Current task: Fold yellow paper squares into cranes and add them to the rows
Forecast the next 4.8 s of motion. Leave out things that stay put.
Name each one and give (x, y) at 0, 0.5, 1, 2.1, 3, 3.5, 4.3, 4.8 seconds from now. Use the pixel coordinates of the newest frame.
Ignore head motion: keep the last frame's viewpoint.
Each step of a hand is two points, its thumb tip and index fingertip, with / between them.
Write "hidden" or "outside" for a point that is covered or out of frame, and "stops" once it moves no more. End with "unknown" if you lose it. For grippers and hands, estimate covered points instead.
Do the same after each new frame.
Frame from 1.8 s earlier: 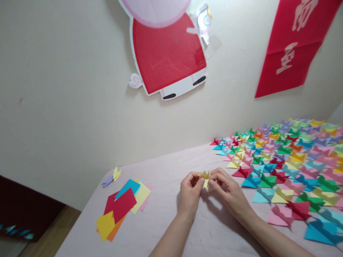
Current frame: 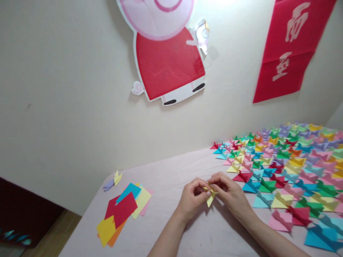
pale yellow paper crane: (211, 196) (210, 191) (212, 198) (203, 184) (201, 183) (203, 181) (208, 194) (210, 196)
left hand: (215, 193)/(210, 193) (215, 192)/(210, 193) (216, 194)/(210, 195) (205, 183)/(200, 184) (202, 182)/(199, 183) (207, 185)/(203, 184) (212, 192)/(207, 191) (209, 192)/(210, 194)
right hand: (210, 184)/(209, 187) (211, 180)/(210, 175) (209, 186)/(211, 190) (212, 183)/(210, 181) (208, 187)/(205, 191) (206, 187)/(207, 195) (209, 186)/(210, 188) (208, 186)/(209, 189)

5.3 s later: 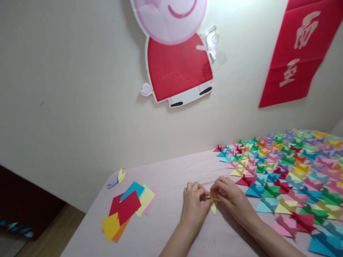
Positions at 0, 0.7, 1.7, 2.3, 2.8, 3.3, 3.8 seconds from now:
pale yellow paper crane: (214, 202) (211, 206) (209, 200) (207, 195) (213, 162) (215, 155) (216, 149)
left hand: (210, 200)/(213, 201) (210, 205)/(212, 208) (205, 202)/(209, 203) (203, 200)/(207, 200) (207, 161)/(210, 163) unknown
right hand: (214, 190)/(215, 197) (215, 184)/(212, 185) (222, 186)/(217, 183) (208, 204)/(211, 211) (208, 210)/(209, 221) (208, 208)/(205, 214) (207, 209)/(204, 215)

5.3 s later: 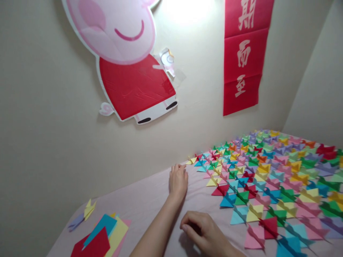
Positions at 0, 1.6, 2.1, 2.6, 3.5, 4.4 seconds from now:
red paper square: (97, 245) (95, 251) (87, 249) outside (99, 255) outside
left hand: (184, 173)/(186, 167) outside/(96, 246) (84, 255)/outside (99, 238)/(98, 235) (110, 251)/(114, 237) outside/(83, 245)

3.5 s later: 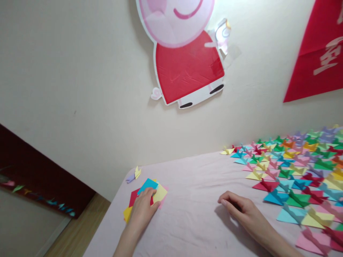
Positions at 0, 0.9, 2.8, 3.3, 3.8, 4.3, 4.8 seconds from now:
bright yellow paper square: (127, 214) (133, 219) (209, 224) (229, 212) (223, 211) (212, 202) (208, 198)
left hand: (156, 202)/(157, 194) (136, 202)/(137, 193) outside/(212, 230) (226, 229)/(227, 212) (214, 231)/(223, 219) (216, 237)/(215, 208) (218, 234)/(219, 217)
right hand: (221, 200)/(222, 209) (221, 200)/(222, 209) (222, 200)/(221, 205) (233, 190)/(230, 183) (234, 209)/(234, 216) (228, 208)/(232, 217) (224, 203)/(228, 211)

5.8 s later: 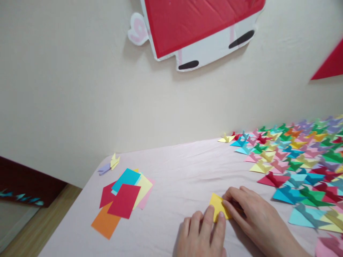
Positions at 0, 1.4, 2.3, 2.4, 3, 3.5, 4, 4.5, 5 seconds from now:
bright yellow paper square: (218, 207) (222, 208) (225, 210) (223, 209) (222, 209) (221, 209) (222, 210) (223, 206) (220, 210)
left hand: (215, 236)/(219, 215) (226, 240)/(224, 217) (226, 242)/(225, 220) (226, 242)/(226, 219) (224, 248)/(223, 224) (206, 233)/(206, 233) (213, 236)/(227, 223) (214, 218)/(216, 192) (191, 223)/(202, 195)
right hand: (226, 199)/(227, 207) (233, 215)/(220, 196) (245, 205)/(231, 190) (237, 210)/(227, 199) (234, 216)/(225, 204) (235, 215)/(225, 204) (234, 215)/(225, 205) (236, 214)/(224, 203) (237, 212)/(224, 204)

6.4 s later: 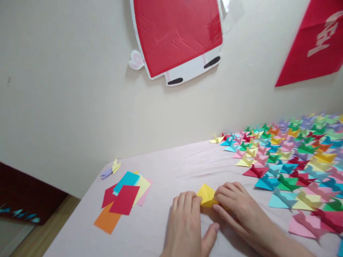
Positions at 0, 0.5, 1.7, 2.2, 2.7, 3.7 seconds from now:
bright yellow paper square: (207, 196) (211, 203) (209, 206) (209, 205) (205, 204) (212, 203)
left hand: (214, 225)/(203, 200) (221, 239)/(212, 219) (237, 254)/(211, 214) (234, 252)/(211, 213) (237, 253)/(213, 213) (228, 238)/(214, 214)
right hand: (215, 204)/(215, 213) (216, 198)/(214, 199) (209, 195)/(209, 198) (209, 194)/(209, 199) (209, 195)/(208, 199) (228, 209)/(210, 191)

